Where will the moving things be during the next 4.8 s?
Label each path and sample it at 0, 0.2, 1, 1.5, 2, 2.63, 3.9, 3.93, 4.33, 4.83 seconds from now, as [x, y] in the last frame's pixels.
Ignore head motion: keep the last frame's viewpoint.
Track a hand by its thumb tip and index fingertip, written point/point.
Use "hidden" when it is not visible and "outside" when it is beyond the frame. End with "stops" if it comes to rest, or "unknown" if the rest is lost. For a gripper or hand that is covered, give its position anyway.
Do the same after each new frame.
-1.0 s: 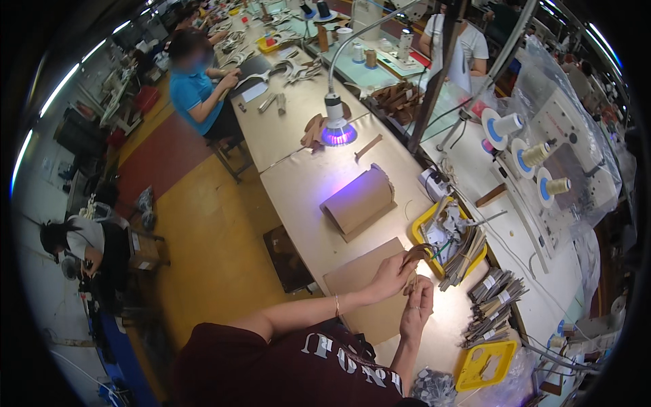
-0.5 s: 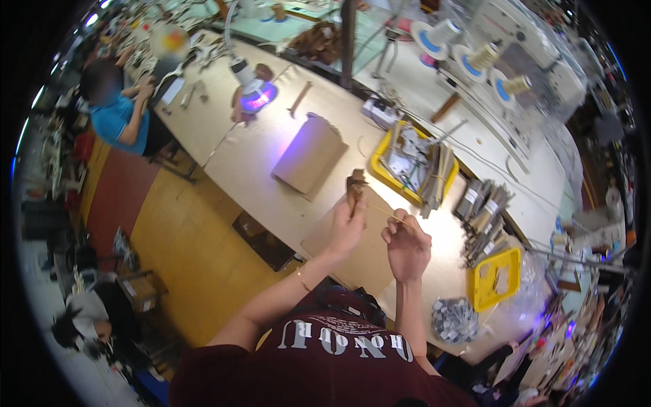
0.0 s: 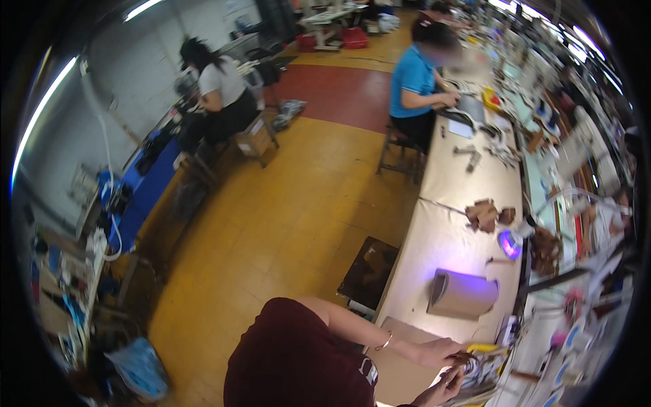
bundle of brown leather strips: [461, 360] [462, 339] [412, 309] [444, 332] [392, 385] [449, 312] [415, 357] [415, 354] [475, 352] [472, 363]
left hand: [459, 363]/[465, 359] [458, 339]/[456, 337] [414, 318]/[421, 313] [446, 341]/[449, 349] [388, 378]/[387, 373] [449, 316]/[445, 333] [410, 348]/[404, 354] [411, 344]/[403, 352] [418, 291]/[415, 299] [409, 298]/[407, 302]
right hand: [453, 367]/[460, 360] [450, 348]/[457, 339] [434, 322]/[446, 310] [460, 369]/[469, 359] [445, 354]/[467, 334] [448, 358]/[464, 347] [417, 358]/[422, 357] [416, 358]/[420, 355] [465, 362]/[464, 360] [462, 370]/[463, 367]

